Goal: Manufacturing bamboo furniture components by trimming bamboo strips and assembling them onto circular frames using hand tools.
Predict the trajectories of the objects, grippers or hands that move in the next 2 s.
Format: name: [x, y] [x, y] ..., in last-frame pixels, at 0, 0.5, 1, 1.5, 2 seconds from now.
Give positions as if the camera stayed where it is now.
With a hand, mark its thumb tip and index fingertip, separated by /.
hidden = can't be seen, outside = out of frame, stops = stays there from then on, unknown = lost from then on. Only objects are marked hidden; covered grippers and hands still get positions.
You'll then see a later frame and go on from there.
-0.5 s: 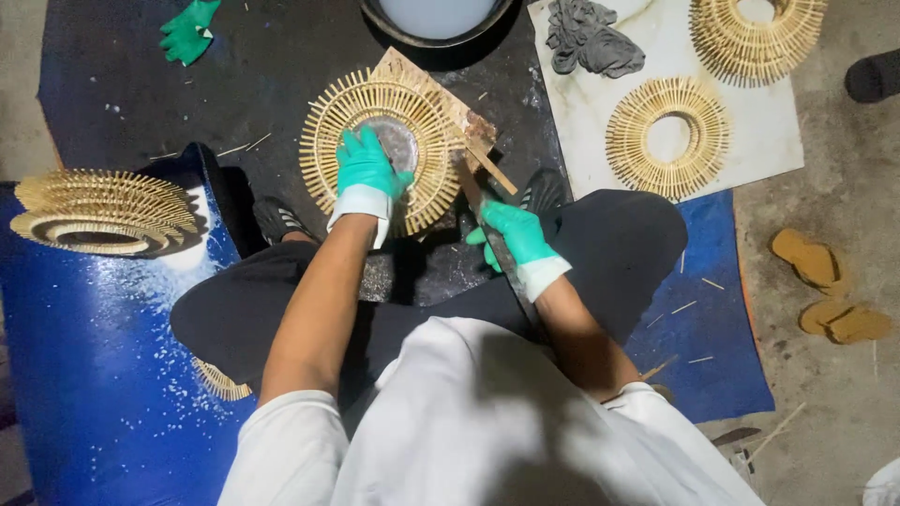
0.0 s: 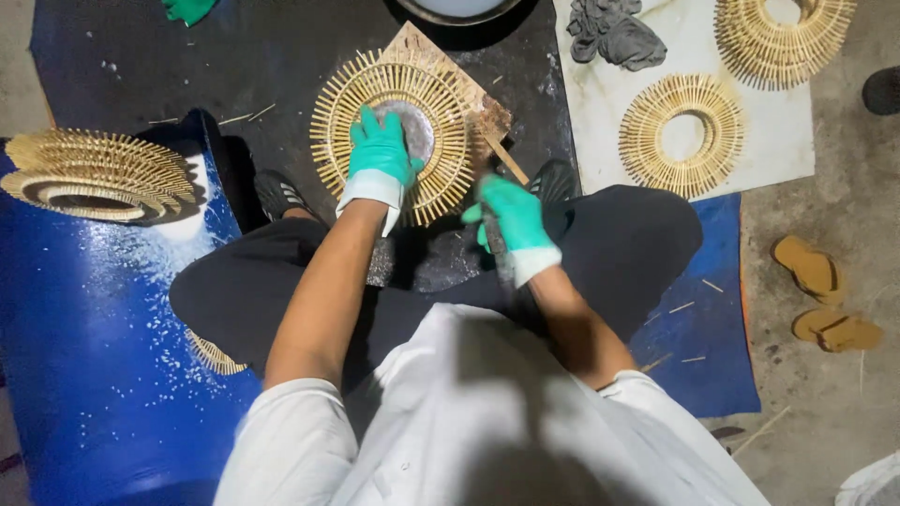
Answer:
long dark metal knife: [496, 236] [515, 225] stops
left hand: [420, 166]/[391, 114] [414, 171]/[395, 117] [416, 179]/[390, 124] [416, 185]/[385, 124] [406, 188]/[394, 127]

